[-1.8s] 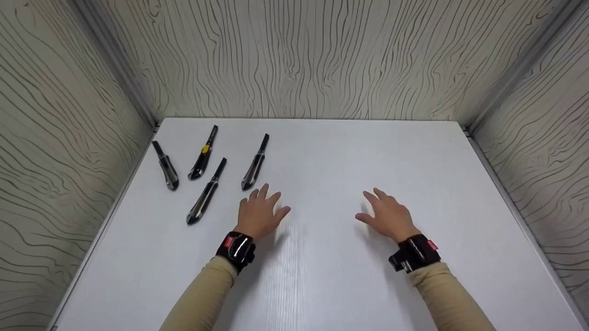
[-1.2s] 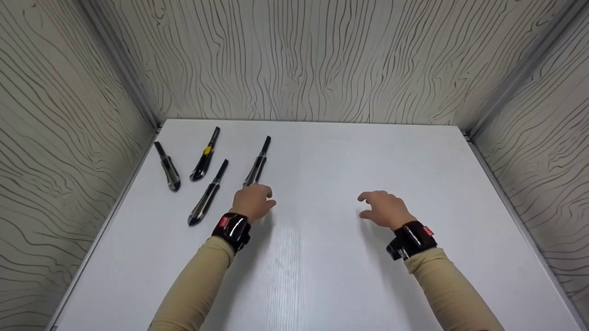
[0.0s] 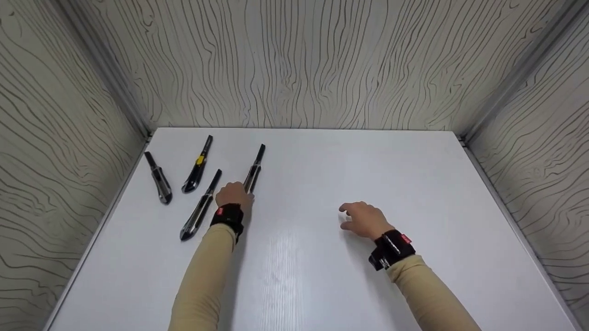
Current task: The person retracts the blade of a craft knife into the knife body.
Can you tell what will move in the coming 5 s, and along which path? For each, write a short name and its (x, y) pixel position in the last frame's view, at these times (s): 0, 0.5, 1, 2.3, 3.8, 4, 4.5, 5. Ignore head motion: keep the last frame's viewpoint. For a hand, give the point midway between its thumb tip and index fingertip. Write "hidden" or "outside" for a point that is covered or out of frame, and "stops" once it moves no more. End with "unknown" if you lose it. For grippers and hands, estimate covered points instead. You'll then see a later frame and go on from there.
black and silver craft knife: (251, 179) (252, 179) (251, 180) (293, 190) (323, 213) (323, 214) (325, 219) (327, 218)
left hand: (255, 205) (254, 204) (254, 206) (294, 217) (324, 239) (324, 241) (324, 234) (330, 239)
right hand: (348, 227) (348, 227) (349, 230) (345, 225) (338, 209) stops

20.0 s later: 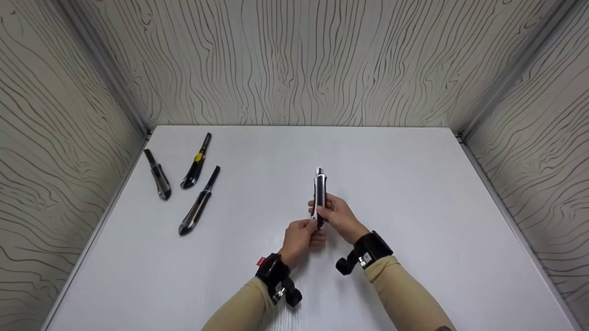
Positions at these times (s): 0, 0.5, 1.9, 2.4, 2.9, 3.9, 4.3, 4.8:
black and silver craft knife: (319, 201) (319, 201) (326, 201) (342, 198) (361, 195) (389, 195) stops
left hand: (326, 231) (326, 231) (334, 231) (346, 229) (362, 226) (347, 223) stops
right hand: (322, 210) (322, 212) (331, 211) (347, 209) (367, 206) (396, 205) (400, 204) (402, 205)

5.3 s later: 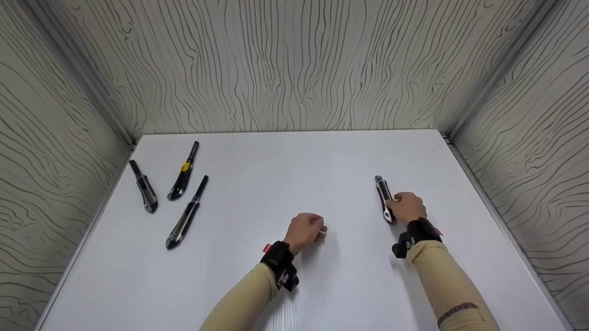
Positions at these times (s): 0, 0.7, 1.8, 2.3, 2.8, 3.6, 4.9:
black and silver craft knife: (183, 223) (183, 223) (183, 223) (185, 222) (192, 215) (234, 204) (293, 214)
left hand: (330, 229) (290, 218) (194, 228) (191, 235) (196, 231) (242, 218) (302, 226)
right hand: (397, 206) (350, 204) (304, 218) (302, 219) (304, 219) (308, 219) (306, 209)

